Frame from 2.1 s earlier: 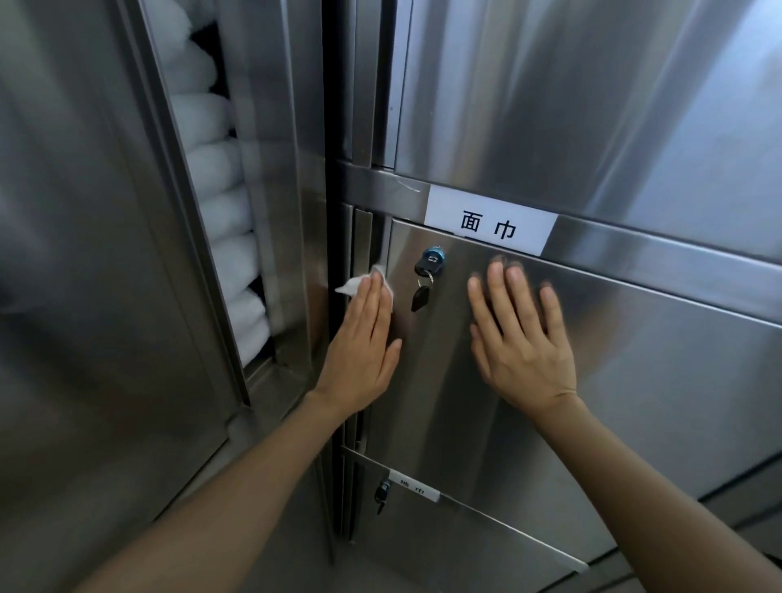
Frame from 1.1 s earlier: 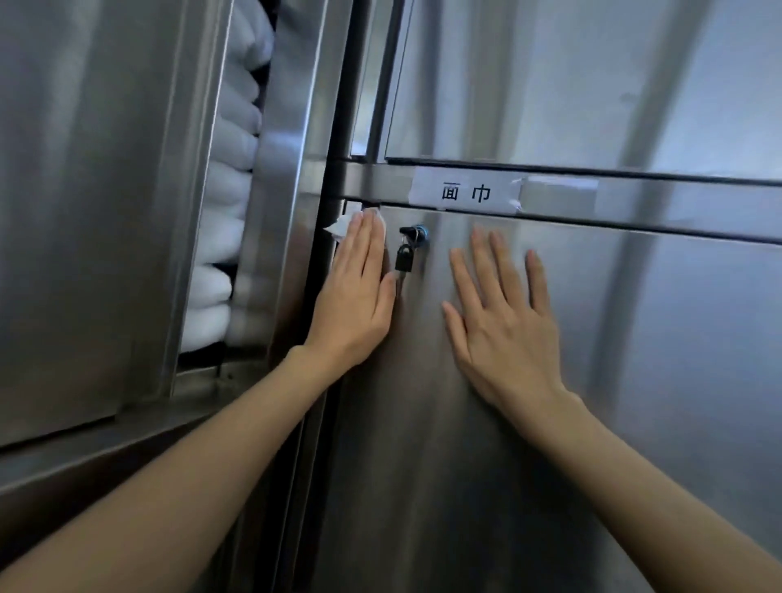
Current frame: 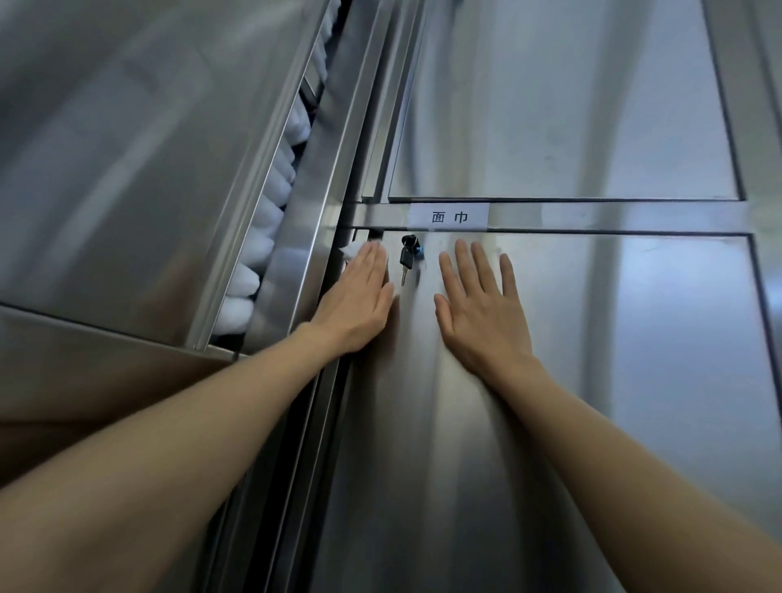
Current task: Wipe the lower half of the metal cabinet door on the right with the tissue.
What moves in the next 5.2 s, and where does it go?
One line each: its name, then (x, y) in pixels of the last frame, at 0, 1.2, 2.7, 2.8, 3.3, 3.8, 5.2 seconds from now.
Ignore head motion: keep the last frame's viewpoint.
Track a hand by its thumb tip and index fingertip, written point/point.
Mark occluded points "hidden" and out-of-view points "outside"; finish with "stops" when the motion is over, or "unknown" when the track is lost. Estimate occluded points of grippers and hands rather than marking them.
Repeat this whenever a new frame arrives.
white tissue: (356, 251) (344, 308) (340, 340) (330, 385) (315, 454) (297, 531) (293, 547)
left hand: (390, 278)/(376, 241) (377, 338)/(365, 296) (368, 382)/(356, 335) (363, 439)/(349, 381) (350, 516)/(336, 450) outside/(320, 523) outside/(316, 550)
right hand: (441, 294)/(450, 257) (443, 292)/(450, 255) (411, 479)/(424, 421) stops

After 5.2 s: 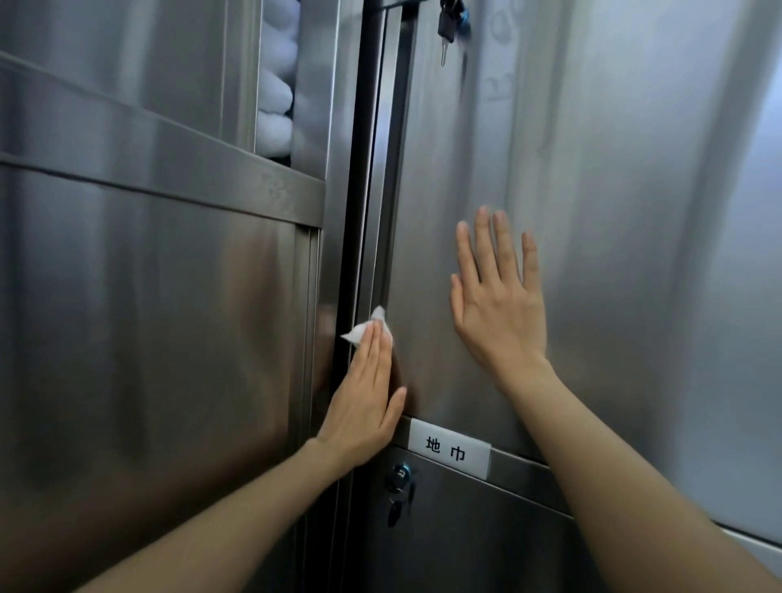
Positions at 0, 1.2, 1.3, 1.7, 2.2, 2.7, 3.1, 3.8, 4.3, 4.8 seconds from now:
white tissue: (365, 329) (383, 129) (378, 201) (376, 193) (389, 226) (387, 259) (360, 375) (365, 465) (362, 474) (360, 448)
left hand: (403, 382)/(384, 332) (420, 172)/(398, 126) (411, 250)/(393, 201) (409, 228)/(398, 185) (376, 258)/(391, 218) (375, 283)/(381, 261) (355, 384)/(358, 361) (363, 494)/(360, 468) (381, 521)/(366, 477) (379, 496)/(365, 453)
right hand: (459, 271)/(472, 218) (459, 271)/(473, 219) (458, 271)/(472, 219) (461, 270)/(476, 218) (461, 272)/(474, 220) (461, 273)/(472, 222) (444, 345)/(451, 295) (424, 527)/(420, 486) stops

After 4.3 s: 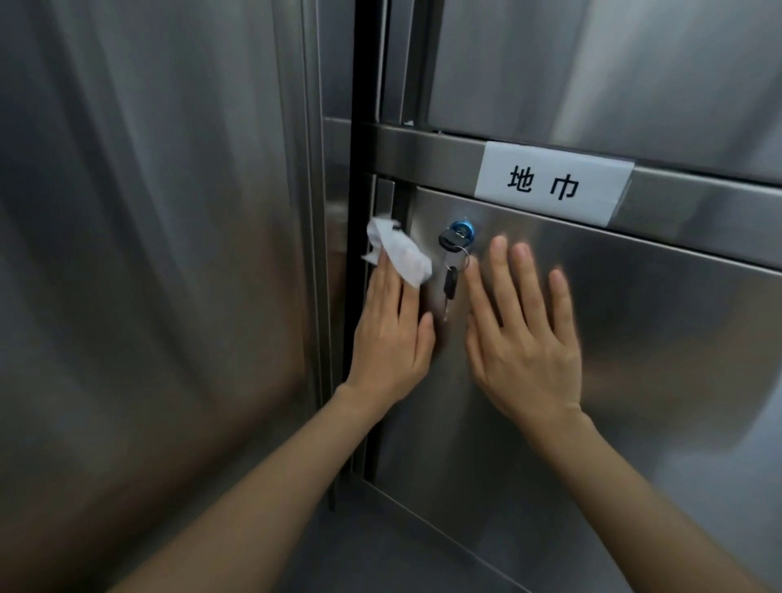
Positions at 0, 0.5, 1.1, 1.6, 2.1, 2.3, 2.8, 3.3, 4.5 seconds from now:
white tissue: (398, 251) (397, 214) (392, 292) (397, 265) (397, 253) (387, 338) (386, 334) (387, 331) (372, 457)
left hand: (424, 304)/(404, 256) (423, 274)/(404, 224) (416, 338)/(396, 290) (420, 313)/(402, 263) (418, 309)/(400, 264) (406, 384)/(389, 334) (407, 378)/(391, 333) (407, 377)/(389, 336) (398, 490)/(379, 448)
right hand: (482, 307)/(486, 253) (483, 309)/(485, 254) (483, 310)/(483, 255) (484, 311)/(484, 255) (482, 307)/(482, 253) (485, 308)/(483, 252) (448, 429)/(436, 389) (451, 429)/(442, 391) (454, 426)/(445, 393)

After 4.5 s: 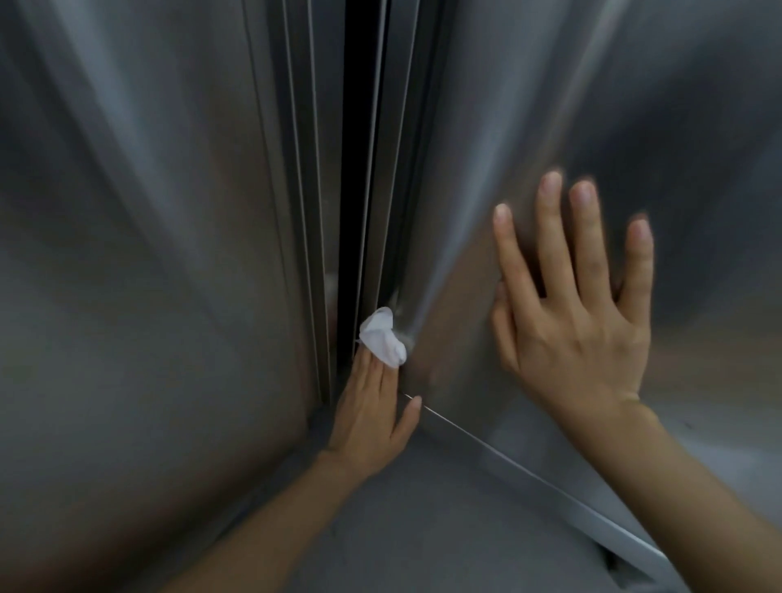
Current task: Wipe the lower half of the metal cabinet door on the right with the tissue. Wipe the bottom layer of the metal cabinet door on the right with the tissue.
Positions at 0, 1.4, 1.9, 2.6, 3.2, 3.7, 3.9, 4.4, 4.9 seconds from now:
white tissue: (382, 337) (430, 185) (403, 226) (393, 272) outside hidden hidden hidden hidden
left hand: (416, 383)/(392, 324) (435, 215)/(424, 155) (428, 253)/(406, 221) (396, 275)/(380, 242) outside unknown
right hand: (522, 273)/(523, 199) (516, 279)/(519, 205) (517, 276)/(522, 203) (520, 280)/(519, 203) outside unknown

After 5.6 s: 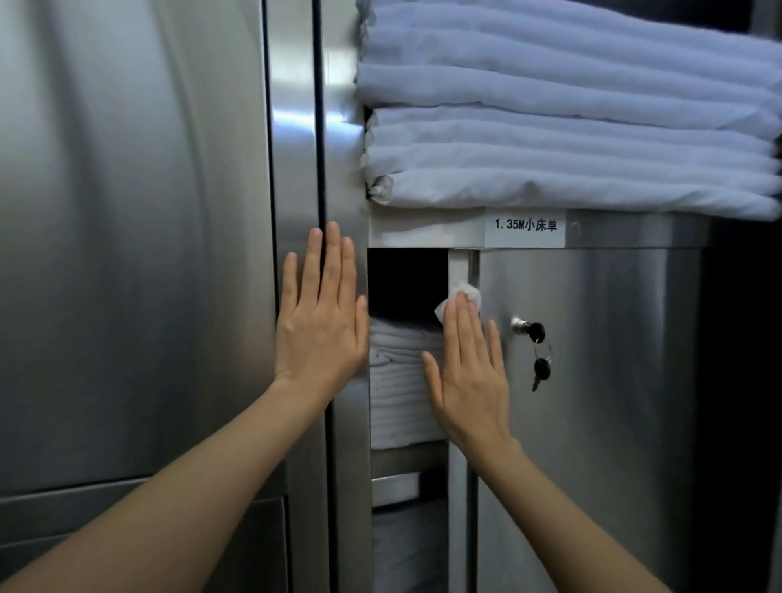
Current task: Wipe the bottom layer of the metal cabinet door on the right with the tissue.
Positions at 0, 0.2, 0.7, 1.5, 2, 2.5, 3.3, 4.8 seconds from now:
white tissue: (458, 302) (454, 264) (461, 292) (457, 265) (460, 312) (460, 404) (460, 520) (461, 568)
left hand: (359, 292)/(339, 233) (358, 291)/(337, 232) (362, 293)/(342, 234) (360, 293)/(339, 232) (361, 294)/(341, 234) (362, 382)/(344, 323) (371, 520)/(358, 470) (373, 521)/(357, 472)
right hand: (430, 345)/(457, 301) (432, 302)/(458, 256) (424, 342)/(458, 295) (429, 308)/(461, 259) (427, 360)/(461, 310) (427, 461)/(456, 403) (430, 581)/(456, 521) outside/(458, 567)

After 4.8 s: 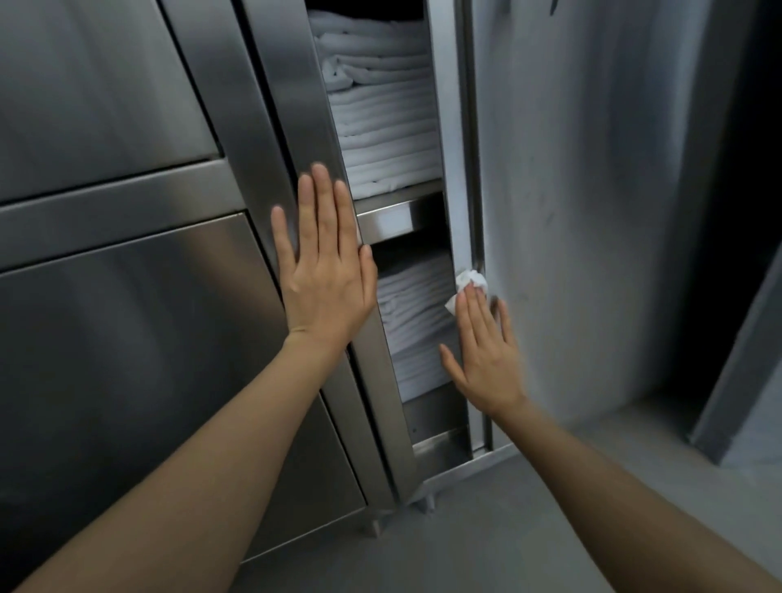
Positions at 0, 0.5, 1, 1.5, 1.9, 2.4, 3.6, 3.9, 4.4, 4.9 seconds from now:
white tissue: (468, 289) (470, 298) (468, 278) (472, 325) (470, 318) (477, 391) (468, 289) (467, 294) (470, 294) (209, 298)
left hand: (363, 236)/(330, 175) (374, 381)/(356, 337) (374, 373)/(354, 339) (374, 372)/(355, 340) (372, 372)/(353, 341) (374, 375)/(357, 342) (372, 372)/(354, 339) (372, 372)/(354, 336) (350, 392)/(344, 338) (28, 407)/outside
right hand: (442, 337)/(465, 288) (444, 346)/(467, 299) (435, 324)/(470, 280) (443, 369)/(472, 327) (443, 357)/(473, 315) (452, 427)/(474, 388) (463, 323)/(466, 286) (476, 308)/(469, 282) (465, 299)/(468, 282) (211, 318)/(210, 286)

